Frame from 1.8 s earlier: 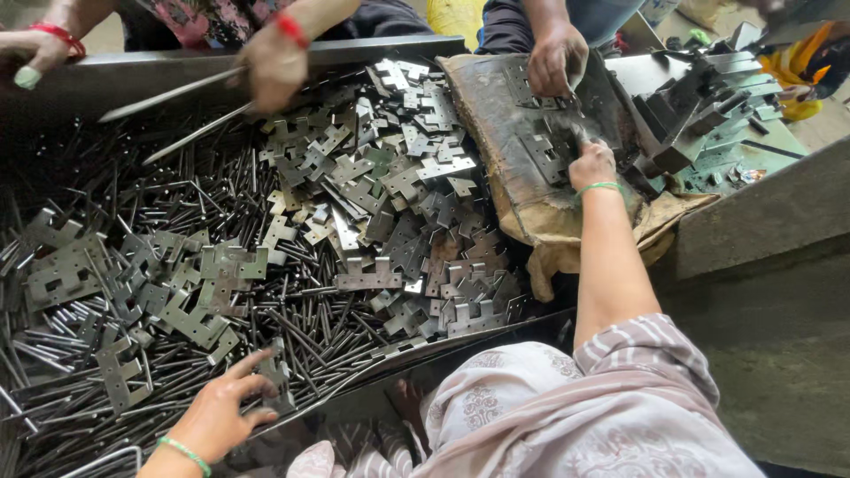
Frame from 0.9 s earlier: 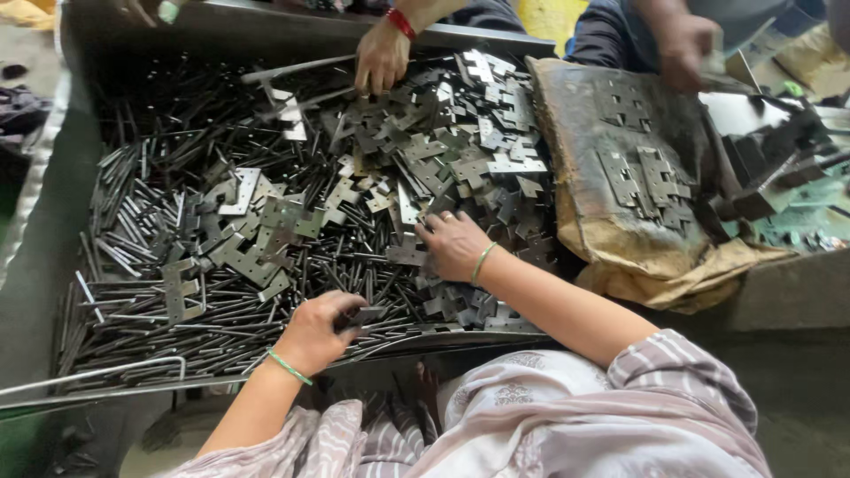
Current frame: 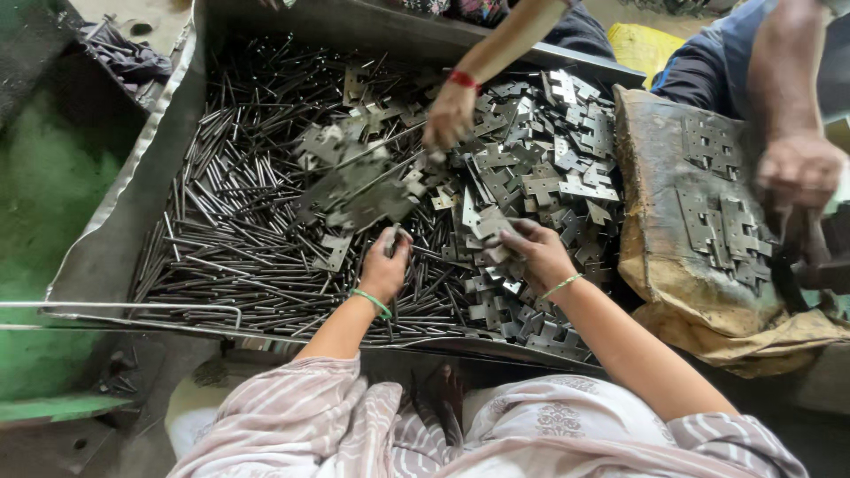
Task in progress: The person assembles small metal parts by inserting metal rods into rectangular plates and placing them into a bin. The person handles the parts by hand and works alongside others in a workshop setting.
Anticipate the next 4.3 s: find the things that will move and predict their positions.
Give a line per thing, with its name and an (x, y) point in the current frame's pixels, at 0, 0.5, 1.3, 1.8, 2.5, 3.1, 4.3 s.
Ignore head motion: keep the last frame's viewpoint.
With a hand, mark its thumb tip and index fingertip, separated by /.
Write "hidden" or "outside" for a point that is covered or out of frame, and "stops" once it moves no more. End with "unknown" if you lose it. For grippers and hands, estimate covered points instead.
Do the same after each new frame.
notched steel hinge plate: (393, 242) (420, 263) (699, 189) (701, 212) stops
notched steel hinge plate: (497, 235) (447, 278) (683, 196) hidden hidden hidden hidden
notched steel hinge plate: hidden hidden (339, 237) (390, 272) (415, 310) (438, 273) (552, 249)
notched steel hinge plate: hidden hidden hidden hidden (563, 250) (448, 263) (552, 260)
left hand: (407, 236)/(408, 236) (421, 256)/(438, 256) (347, 248)/(344, 242) (367, 237)/(388, 237) (406, 301)/(408, 300) (422, 255)/(447, 258) (420, 186)/(388, 185)
right hand: (502, 235)/(495, 220) (455, 291)/(437, 254) (677, 213)/(687, 184) (546, 245)/(549, 201) (565, 257)/(550, 235) (461, 290)/(457, 224) (573, 269)/(565, 239)

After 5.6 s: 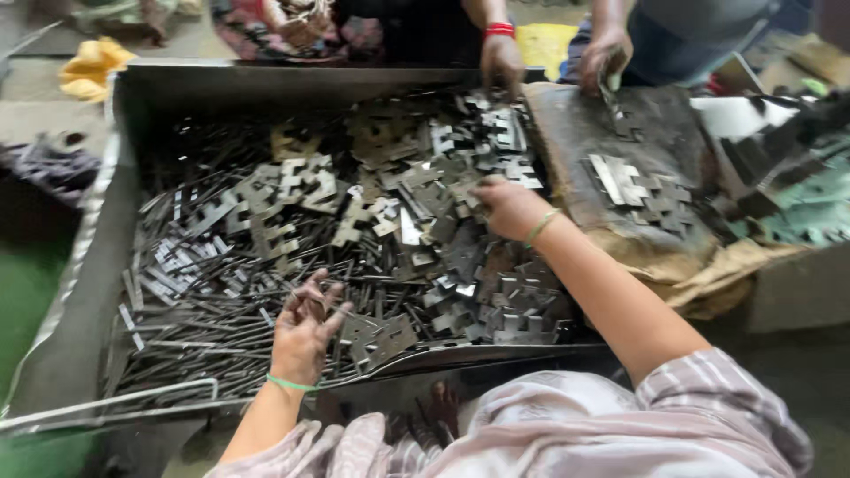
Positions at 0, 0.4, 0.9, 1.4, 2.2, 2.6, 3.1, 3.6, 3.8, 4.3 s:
notched steel hinge plate: (316, 300) (295, 297) (325, 337) (294, 316) (422, 235) (625, 138) (630, 168) (630, 168) hidden hidden
notched steel hinge plate: hidden hidden hidden (435, 255) (435, 255) (617, 139) hidden hidden hidden hidden
notched steel hinge plate: hidden hidden hidden hidden (399, 318) (403, 319) (326, 246) (316, 295) (332, 281) (282, 265)
notched steel hinge plate: hidden hidden hidden hidden hidden hidden hidden (452, 247) (454, 252) (484, 242)
left hand: (316, 299)/(320, 297) (303, 308)/(302, 293) (315, 347)/(323, 337) (306, 322)/(309, 310) (409, 330)/(406, 286) (397, 338)/(403, 311) (319, 282)/(311, 269) (329, 300)/(316, 296) (341, 291)/(330, 288) (305, 261)/(305, 262)
right hand: (493, 209)/(475, 191) (366, 243)/(359, 233) (386, 233)/(355, 213) (452, 257)/(449, 241) (447, 251)/(431, 227) (606, 163)/(620, 129) (544, 186)/(533, 169) (467, 260)/(444, 253) (456, 256)/(450, 248) (482, 223)/(476, 224)

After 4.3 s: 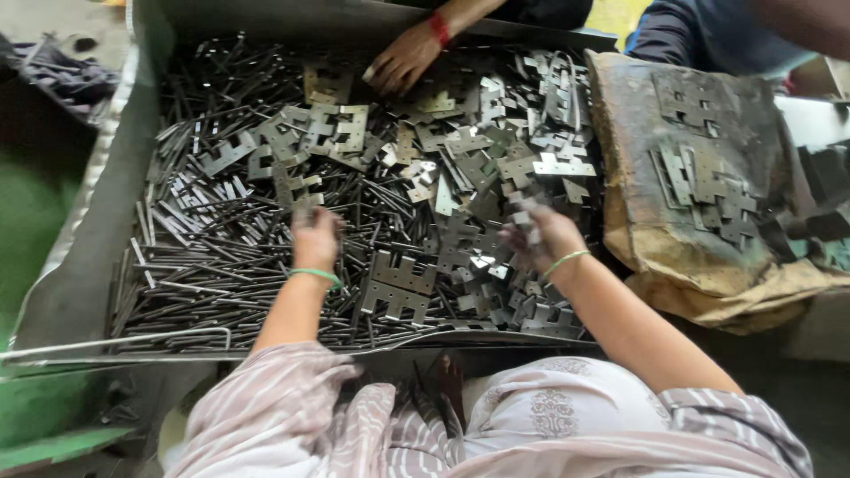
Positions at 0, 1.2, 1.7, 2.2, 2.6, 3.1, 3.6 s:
notched steel hinge plate: (394, 303) (406, 302) (399, 262) (364, 258) (349, 245) (405, 255) (640, 158)
notched steel hinge plate: (308, 212) (681, 147) (673, 178) (673, 178) hidden hidden hidden
notched steel hinge plate: (526, 223) (678, 156) hidden hidden hidden hidden hidden
notched steel hinge plate: hidden hidden hidden (491, 239) (513, 218) (427, 260) (638, 163)
left hand: (330, 210)/(329, 211) (395, 318)/(393, 277) (397, 271)/(398, 253) (377, 270)/(352, 253) (369, 246)/(374, 244) (412, 248)/(428, 253) (398, 272)/(384, 244)
right hand: (530, 202)/(521, 202) (662, 165)/(673, 134) (515, 250)/(497, 232) (497, 231)/(492, 218) (516, 217)/(512, 199) (453, 280)/(430, 228) (623, 176)/(640, 143)

